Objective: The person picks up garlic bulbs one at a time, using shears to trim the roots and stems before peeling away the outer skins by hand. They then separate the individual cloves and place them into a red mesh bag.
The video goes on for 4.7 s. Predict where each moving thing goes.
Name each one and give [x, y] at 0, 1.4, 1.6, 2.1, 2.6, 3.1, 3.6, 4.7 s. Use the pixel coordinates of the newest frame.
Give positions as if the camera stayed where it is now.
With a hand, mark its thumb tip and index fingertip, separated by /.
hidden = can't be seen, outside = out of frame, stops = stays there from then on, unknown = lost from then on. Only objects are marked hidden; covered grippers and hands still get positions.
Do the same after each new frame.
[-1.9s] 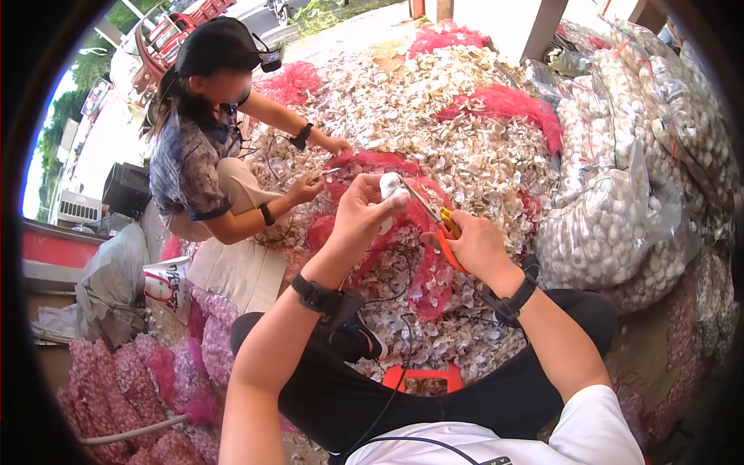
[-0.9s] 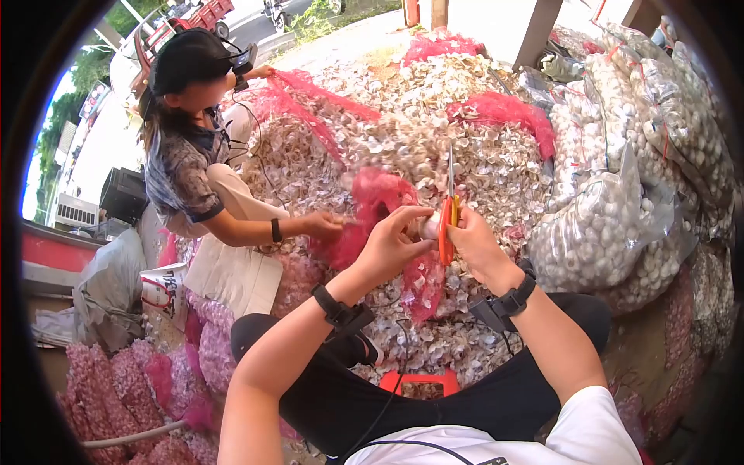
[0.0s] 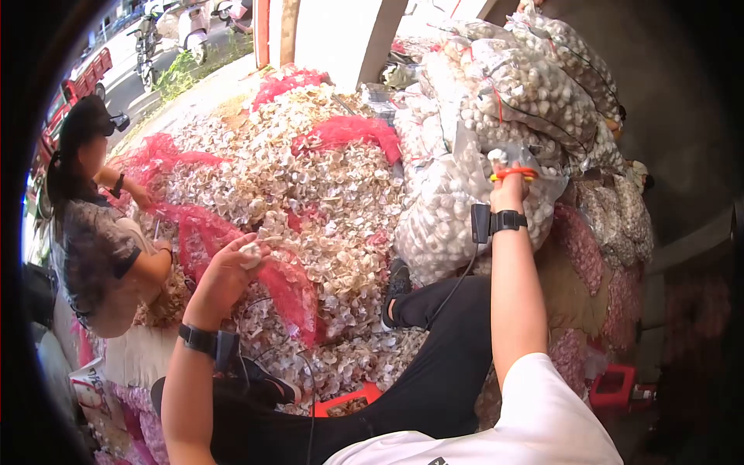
orange and yellow shears: [520, 173] [306, 220] [302, 222] [288, 255] [293, 235] [291, 228] [303, 212] [292, 212]
white garlic bulb: [250, 252] [275, 251] [252, 233] [249, 228] [250, 233] [274, 247] [270, 242] [267, 242]
left hand: [250, 249]/[258, 234] [278, 256]/[277, 242] [249, 233]/[251, 224] [241, 228]/[248, 218] [241, 235]/[249, 217] [269, 253]/[275, 235] [261, 246]/[268, 229] [260, 248]/[266, 230]
right hand: [514, 161]/[514, 164] [288, 235]/[295, 229] [287, 234]/[294, 235] [274, 272]/[292, 256] [275, 242]/[290, 251] [275, 251]/[283, 233] [284, 233]/[288, 228] [280, 232]/[286, 224]

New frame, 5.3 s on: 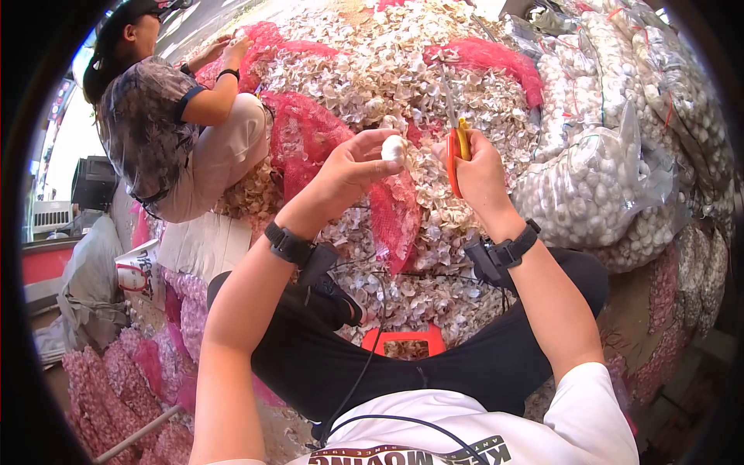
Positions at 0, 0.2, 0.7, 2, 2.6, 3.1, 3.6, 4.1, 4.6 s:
orange and yellow shears: [456, 133] [444, 137] [448, 136] [549, 121] [664, 191] [559, 127] [484, 117] [486, 123] [508, 136]
white garlic bulb: [394, 150] [404, 160] [406, 164] [402, 97] hidden hidden hidden hidden hidden
left hand: [392, 162]/[399, 135] [404, 176]/[405, 142] [403, 183]/[408, 147] [396, 93]/[400, 79] [670, 104]/[645, 82] [325, 194]/[330, 198] [411, 215]/[409, 214] [363, 231]/[358, 224] [389, 211]/[384, 202]
right hand: [438, 143]/[448, 142] [419, 154]/[424, 150] [424, 159]/[426, 152] [530, 116]/[523, 131] [659, 176]/[645, 179] [530, 129]/[531, 134] [460, 127]/[466, 131] [461, 134]/[469, 137] [486, 143]/[491, 149]

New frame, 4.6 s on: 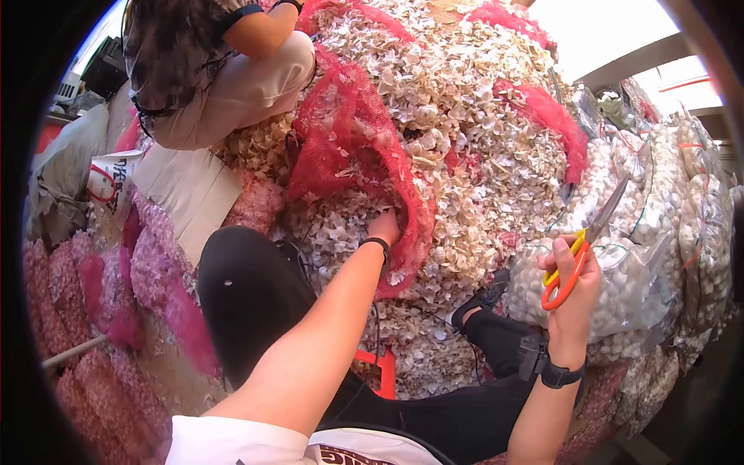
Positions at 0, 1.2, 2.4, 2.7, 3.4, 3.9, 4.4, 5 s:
orange and yellow shears: [582, 243] [560, 218] [551, 228] [550, 224] [550, 235] [563, 229] [561, 230] [552, 228]
red mesh bag: [366, 142] [358, 148] [467, 186] stops
left hand: [394, 226]/[392, 214] [370, 151]/[363, 149] [348, 246]/[343, 243] [415, 269]/[412, 269] [379, 258]/[375, 253] [402, 247]/[405, 247] [408, 269]/[404, 272] [368, 247]/[363, 239]
right hand: [559, 239]/[558, 243] [532, 219]/[533, 222] [525, 229]/[525, 231] [520, 226]/[522, 228] [525, 235]/[526, 237] [538, 230]/[538, 233] [540, 232]/[544, 235] [534, 234]/[539, 237]

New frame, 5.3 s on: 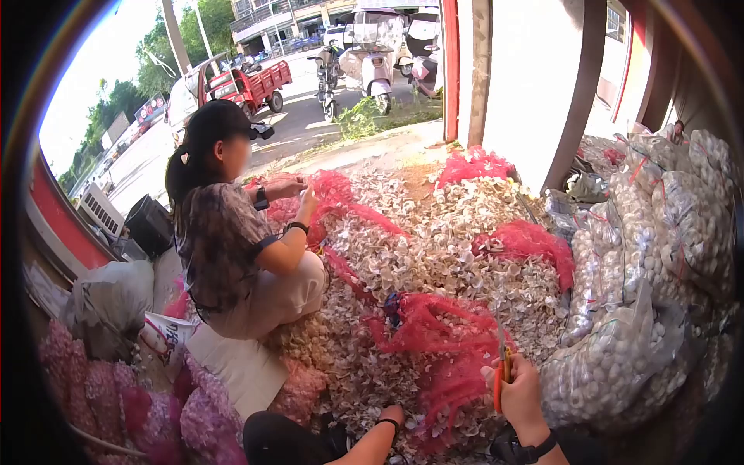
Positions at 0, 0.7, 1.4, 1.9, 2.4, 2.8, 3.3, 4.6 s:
orange and yellow shears: [503, 355] [507, 358] [505, 356] [487, 366] [465, 370] [479, 356] [473, 354] [448, 376]
small white garlic piece: hidden hidden hidden [455, 390] [445, 379] [442, 366] [431, 362] [415, 340]
bunch of garlic cloves: hidden hidden hidden [441, 406] [433, 397] [428, 389] [423, 384] [410, 368]
left hand: [402, 416]/[396, 415] [425, 415]/[416, 420] [428, 401]/[419, 401] [454, 387]/[458, 395] [447, 380]/[453, 379] [439, 369]/[447, 364] [431, 367]/[438, 349] [415, 345]/[419, 332]
right hand: [485, 369]/[496, 370] [491, 374]/[502, 375] [490, 370]/[503, 362] [474, 380]/[489, 372] [452, 382]/[467, 371] [455, 374]/[459, 366] [452, 372]/[460, 360] [440, 387]/[458, 376]

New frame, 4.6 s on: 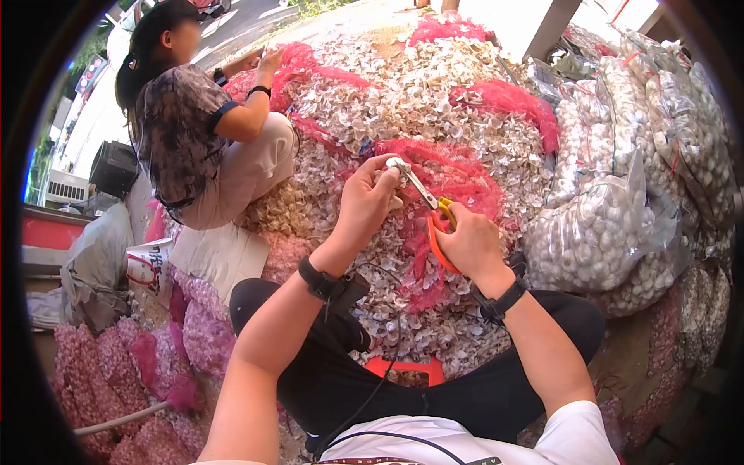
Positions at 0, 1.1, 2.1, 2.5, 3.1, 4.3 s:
orange and yellow shears: [436, 209] [440, 201] [460, 182] [443, 193] [432, 200] [448, 186]
small white garlic piece: [395, 166] [399, 165] [439, 199] [430, 199] stops
bunch of garlic cloves: [393, 200] [395, 200] hidden hidden [417, 229] [411, 221]
left hand: [396, 170]/[399, 159] [395, 172]/[403, 162] [430, 198]/[437, 200] [427, 197]/[427, 201] [428, 202]/[438, 211] [408, 184]/[431, 186]
right hand: [428, 221]/[447, 210] [426, 209]/[440, 207] [443, 201]/[447, 185] [436, 213]/[442, 188] [430, 213]/[435, 187] [435, 209]/[439, 190]

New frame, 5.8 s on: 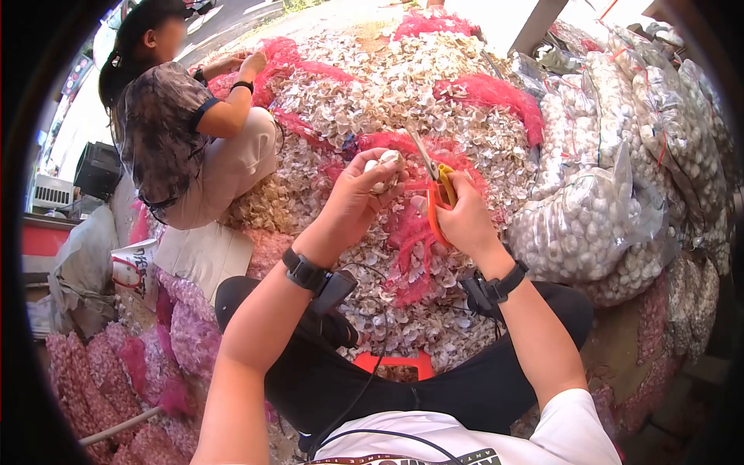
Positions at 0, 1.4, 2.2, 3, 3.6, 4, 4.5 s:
orange and yellow shears: [437, 180] [448, 170] [450, 170] [663, 212] [440, 175] [518, 153] [457, 172]
small white garlic piece: [389, 159] [416, 189] [428, 187] [650, 188] hidden hidden hidden
bunch of garlic cloves: [377, 180] [395, 206] [403, 211] [378, 196] [401, 193] [392, 200] [415, 195]
left hand: [390, 163]/[392, 154] [408, 186]/[417, 175] [416, 189]/[424, 186] [384, 183]/[393, 170] [410, 190]/[416, 183] [398, 175]/[413, 171] [413, 187]/[421, 184]
right hand: [417, 200]/[441, 177] [428, 184]/[433, 178] [432, 192]/[438, 175] [644, 193]/[648, 192] [426, 200]/[434, 180] [478, 157]/[484, 151] [430, 193]/[437, 184]

